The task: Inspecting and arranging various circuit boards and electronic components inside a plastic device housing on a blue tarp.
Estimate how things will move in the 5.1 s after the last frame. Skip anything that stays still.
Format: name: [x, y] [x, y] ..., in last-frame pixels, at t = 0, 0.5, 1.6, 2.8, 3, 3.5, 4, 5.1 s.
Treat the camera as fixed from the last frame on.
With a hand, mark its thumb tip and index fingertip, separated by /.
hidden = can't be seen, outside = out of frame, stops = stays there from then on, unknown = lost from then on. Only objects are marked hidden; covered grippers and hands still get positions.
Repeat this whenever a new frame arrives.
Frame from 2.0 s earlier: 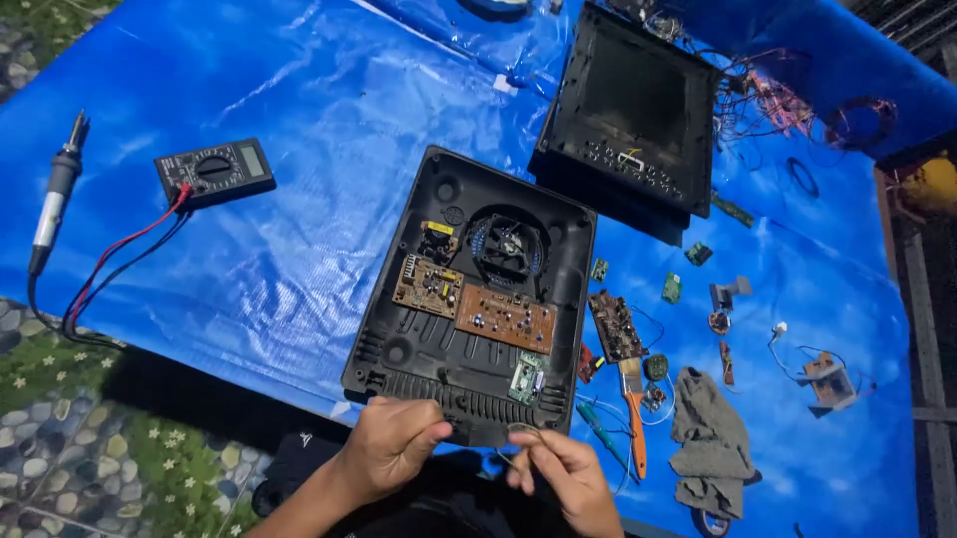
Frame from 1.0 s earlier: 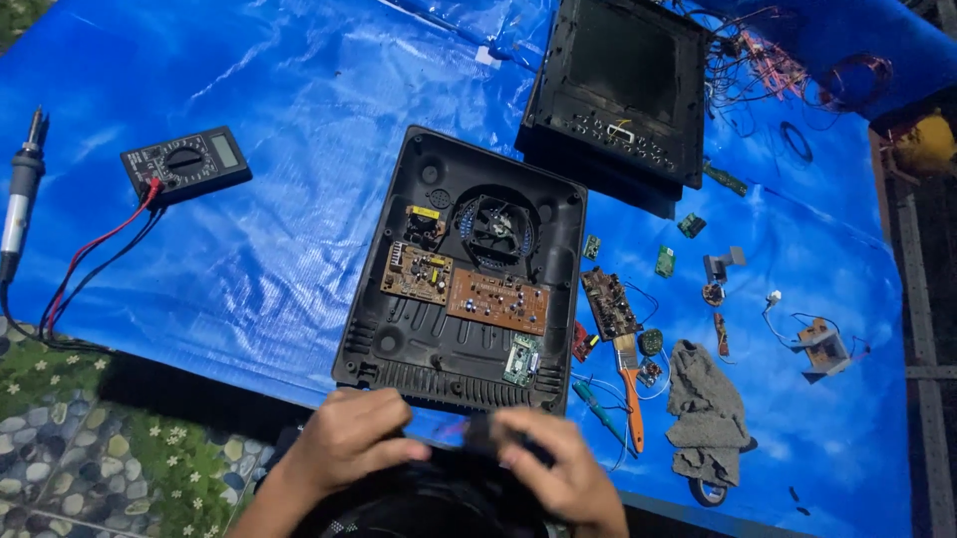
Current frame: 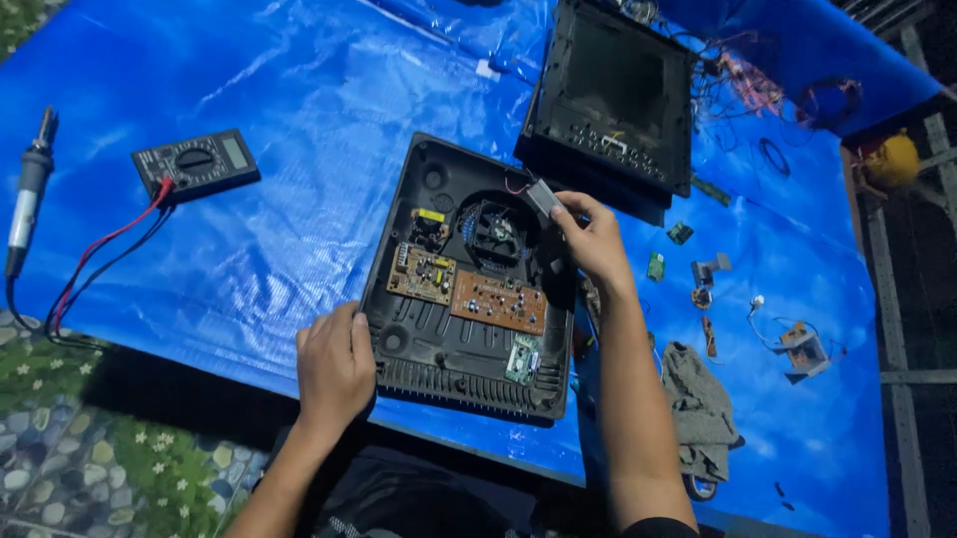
silver rectangular module with wires: [543, 199] [540, 277] [549, 316] [418, 321] [418, 319] [440, 322] [532, 277] [499, 355]
right hand: [554, 211]/[555, 199] [551, 285]/[545, 265] [571, 320]/[560, 306] [438, 323]/[432, 313] [428, 336]/[427, 311] [447, 337]/[448, 310] [535, 294]/[542, 271] [502, 371]/[506, 339]

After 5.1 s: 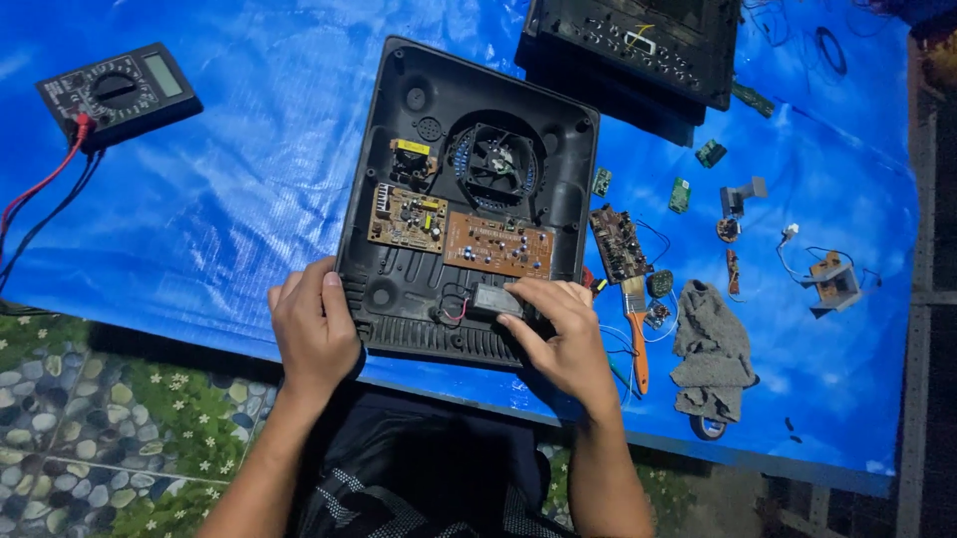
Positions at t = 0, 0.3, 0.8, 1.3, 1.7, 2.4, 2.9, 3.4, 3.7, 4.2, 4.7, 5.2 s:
silver rectangular module with wires: [498, 300] [488, 297] [469, 286] [468, 286] [469, 287] [472, 288] [471, 291] [464, 290] [468, 292] [473, 313] [468, 303] [468, 297]
right hand: [501, 318]/[506, 282] [490, 315]/[495, 281] [472, 305]/[475, 273] [475, 305]/[475, 274] [475, 305]/[477, 274] [503, 310]/[511, 268] [484, 312]/[487, 282] [479, 308]/[480, 274] [484, 311]/[486, 275] [492, 332]/[494, 306] [488, 317]/[490, 298] [488, 314]/[491, 288]

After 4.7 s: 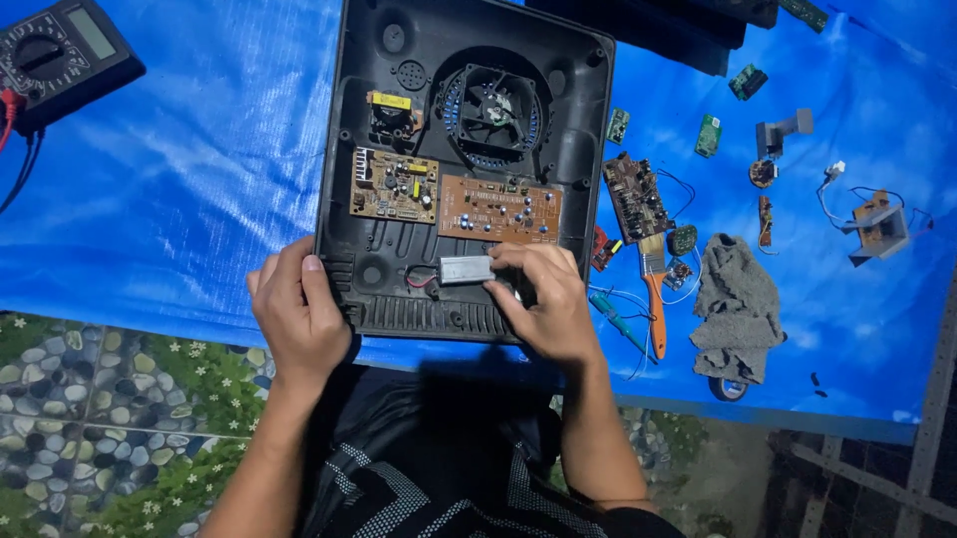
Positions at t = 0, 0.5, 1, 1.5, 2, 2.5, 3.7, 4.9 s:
silver rectangular module with wires: [467, 269] [466, 262] [471, 258] [471, 260] [472, 258] [471, 259] outside [506, 5]
left hand: [306, 255]/[328, 246] [306, 255]/[328, 246] [307, 255]/[328, 242] [307, 256]/[330, 244] [306, 253]/[328, 241] [305, 254]/[328, 242] [314, 251]/[322, 230] [309, 241]/[329, 227]
right hand: [490, 283]/[491, 263] [490, 279]/[492, 251] [497, 279]/[499, 249] [492, 276]/[485, 253] [494, 274]/[486, 252] [488, 277]/[485, 247] [535, 33]/[533, 4] [565, 46]/[551, 33]

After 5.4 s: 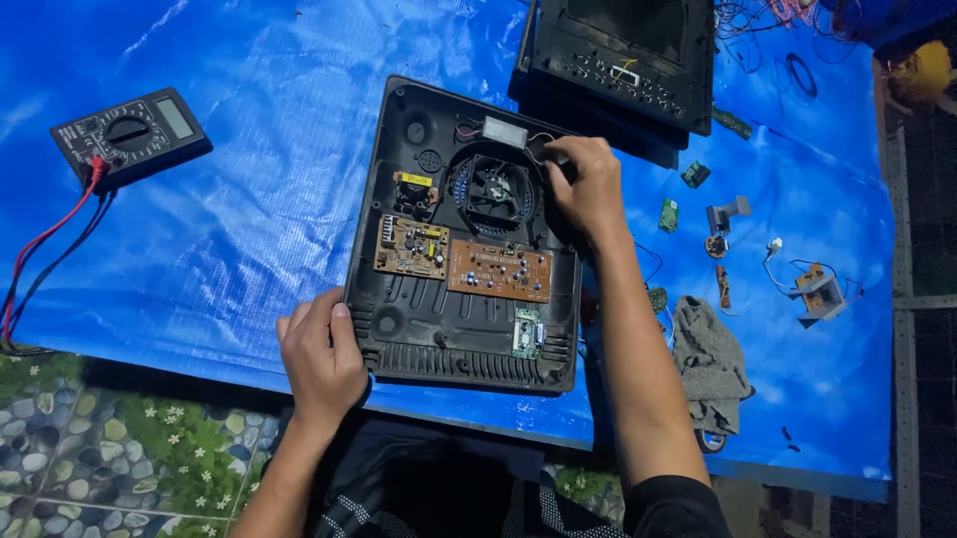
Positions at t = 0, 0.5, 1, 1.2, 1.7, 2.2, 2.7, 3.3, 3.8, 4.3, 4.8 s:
right hand: [551, 164]/[546, 148] [560, 178]/[557, 161] [564, 175]/[569, 154] [564, 221]/[566, 206] [513, 304]/[515, 270] [513, 308]/[518, 270] [513, 307]/[517, 275] [516, 306]/[520, 272] [515, 308]/[522, 274] [457, 290]/[456, 241] [438, 288]/[439, 233]

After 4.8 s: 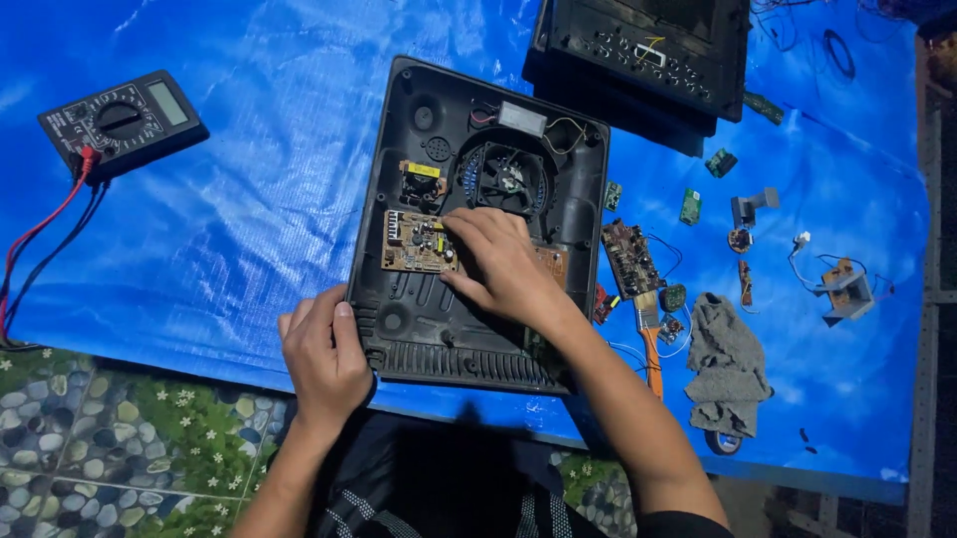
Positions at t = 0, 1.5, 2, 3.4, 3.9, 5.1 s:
right hand: [443, 276]/[444, 218] [446, 281]/[448, 225] [465, 293]/[467, 228] [551, 303]/[568, 251] [543, 298]/[554, 269] [538, 307]/[555, 260]

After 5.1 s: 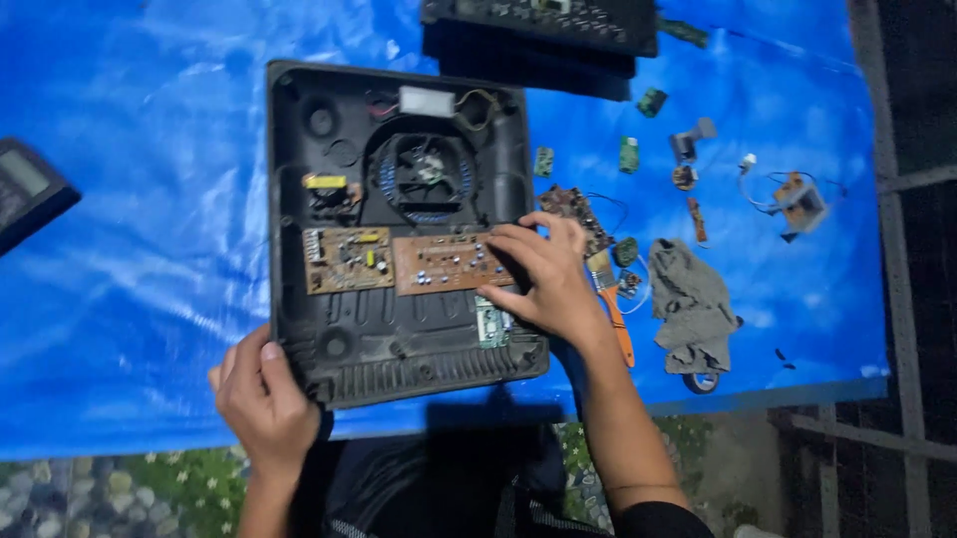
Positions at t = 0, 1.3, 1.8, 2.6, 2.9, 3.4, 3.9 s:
dark brown circuit board with dense components: [574, 220] [578, 223] [626, 218] [519, 305] [611, 210] [643, 182] [657, 183]
right hand: [486, 291]/[490, 240] [580, 261]/[603, 224] [668, 246]/[631, 230] [555, 344]/[546, 291] [627, 264]/[629, 224] [638, 218]/[672, 191] [560, 297]/[557, 285]

